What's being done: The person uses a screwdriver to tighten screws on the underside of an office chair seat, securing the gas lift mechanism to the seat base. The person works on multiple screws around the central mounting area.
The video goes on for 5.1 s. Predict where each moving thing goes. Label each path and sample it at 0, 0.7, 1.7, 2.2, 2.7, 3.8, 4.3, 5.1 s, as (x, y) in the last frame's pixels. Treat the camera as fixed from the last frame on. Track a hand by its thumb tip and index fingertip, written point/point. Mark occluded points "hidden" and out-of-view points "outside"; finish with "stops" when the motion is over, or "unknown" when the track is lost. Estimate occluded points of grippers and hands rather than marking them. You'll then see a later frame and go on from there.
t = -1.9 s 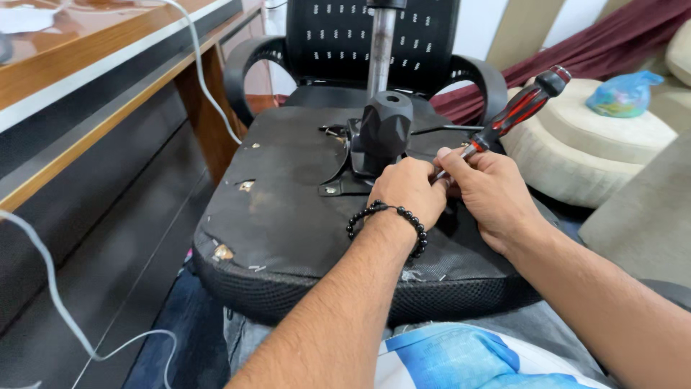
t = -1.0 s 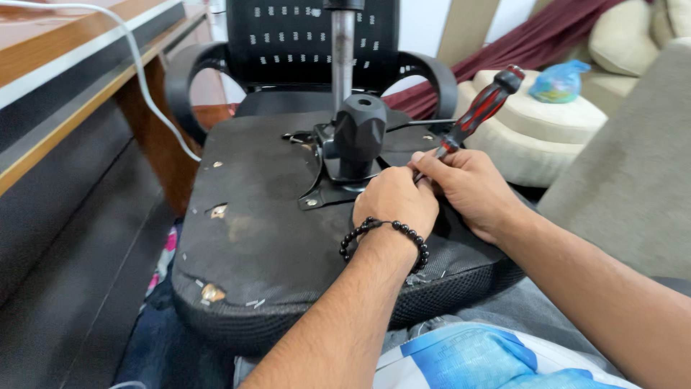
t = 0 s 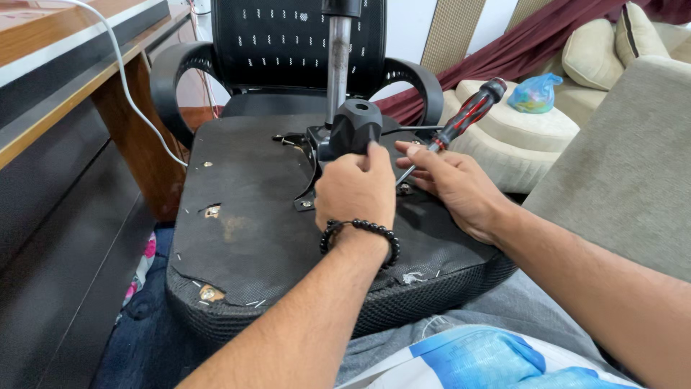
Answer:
red and black screwdriver: (453, 128) (447, 141) (438, 145) (395, 146) (391, 158) (433, 116) (457, 123) (501, 82)
left hand: (375, 145)/(376, 167) (383, 148)/(336, 156) (371, 153)/(342, 160) (365, 151)/(334, 155) (374, 132)/(355, 162) (390, 123)/(339, 149) (391, 137)/(339, 148) (396, 133)/(325, 91)
right hand: (414, 148)/(393, 161) (398, 170)/(378, 170) (405, 176)/(379, 170) (401, 174)/(384, 176) (401, 178)/(389, 185) (438, 120)/(435, 168) (453, 107)/(444, 142) (516, 66)/(488, 80)

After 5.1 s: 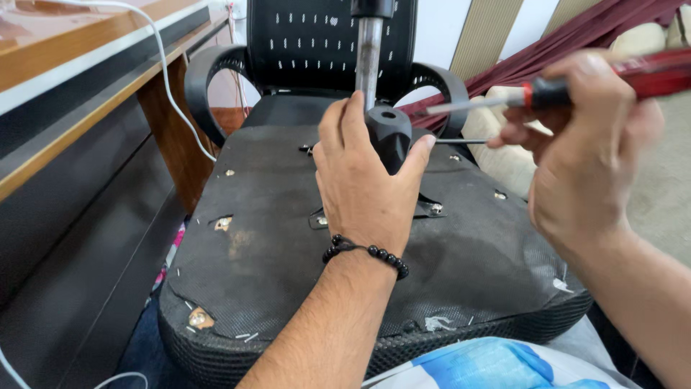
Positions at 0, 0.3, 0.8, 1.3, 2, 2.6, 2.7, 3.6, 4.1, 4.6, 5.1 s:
red and black screwdriver: (561, 92) (482, 43) (450, 28) (447, 23) (432, 18) (406, 12) (408, 13) (429, 16) (427, 16) (434, 17) (434, 19)
left hand: (433, 144)/(358, 97) (423, 108)/(397, 98) (411, 94)/(404, 97) (422, 76)/(405, 62) (405, 86)/(398, 102) (406, 97)/(395, 93) (400, 93)/(392, 93) (407, 100)/(398, 103) stops
right hand: (583, 74)/(544, 89) (479, 13)/(460, 58) outside/(446, 28) outside/(426, 0) (423, 1)/(392, 30) (392, 59)/(378, 73) (389, 64)/(386, 79) (414, 62)/(384, 83) (416, 63)/(380, 89) (423, 65)/(386, 88) (421, 63)/(381, 90)

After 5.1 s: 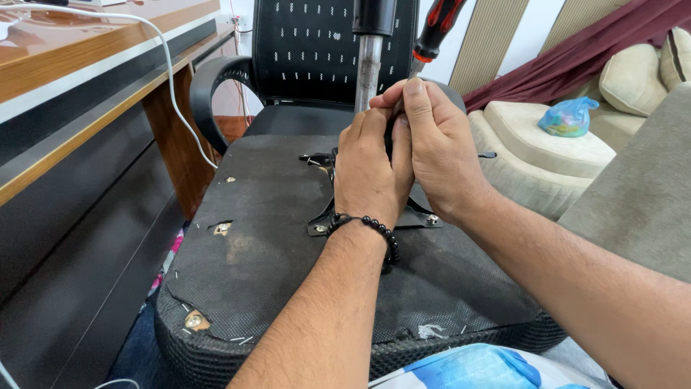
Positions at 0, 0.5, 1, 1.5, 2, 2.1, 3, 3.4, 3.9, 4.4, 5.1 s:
red and black screwdriver: (429, 43) (422, 42) (387, 40) (419, 35) (412, 37) (417, 37) (432, 42) (378, 49) (375, 51) (397, 47) (376, 52)
right hand: (417, 83)/(379, 107) (412, 81)/(380, 102) (388, 83)/(384, 100) (405, 77)/(384, 90) (391, 85)/(398, 101) (393, 83)/(399, 99) (408, 97)/(378, 94) (381, 105)/(370, 108) (380, 105)/(373, 112) (382, 104)/(380, 107) (382, 106)/(360, 113)

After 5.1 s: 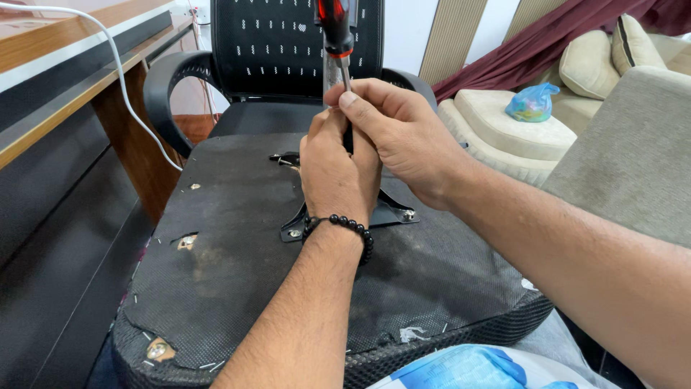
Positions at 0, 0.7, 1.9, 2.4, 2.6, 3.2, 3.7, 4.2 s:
red and black screwdriver: (338, 40) (349, 29) (364, 35) (394, 30) (387, 29) (387, 43) (365, 39) (380, 36)
right hand: (347, 98)/(326, 106) (354, 96)/(336, 100) (360, 94)/(350, 101) (375, 83)/(353, 74) (373, 80)/(353, 85) (359, 91)/(371, 101) (362, 89)/(347, 91) (359, 89)/(367, 96)

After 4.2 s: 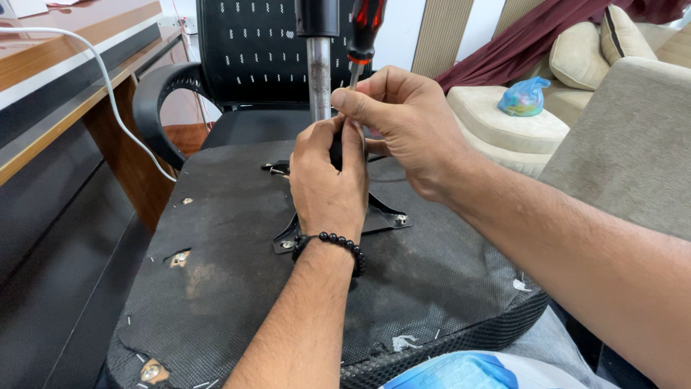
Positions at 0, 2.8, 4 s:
red and black screwdriver: (362, 45) (369, 40) (376, 43)
left hand: (356, 122)/(347, 124) (347, 110)/(350, 119) (346, 118)/(349, 121)
right hand: (343, 98)/(352, 104) outside outside

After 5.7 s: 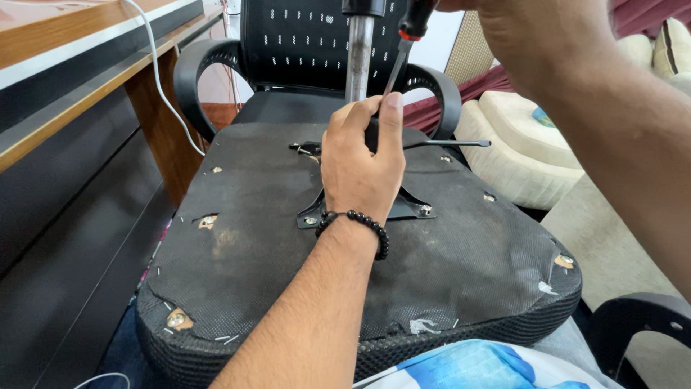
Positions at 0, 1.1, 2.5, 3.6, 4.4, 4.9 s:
red and black screwdriver: (413, 24) (419, 26) (424, 29) (420, 28) (425, 25) (429, 23)
right hand: (461, 3)/(452, 6) outside outside outside unknown

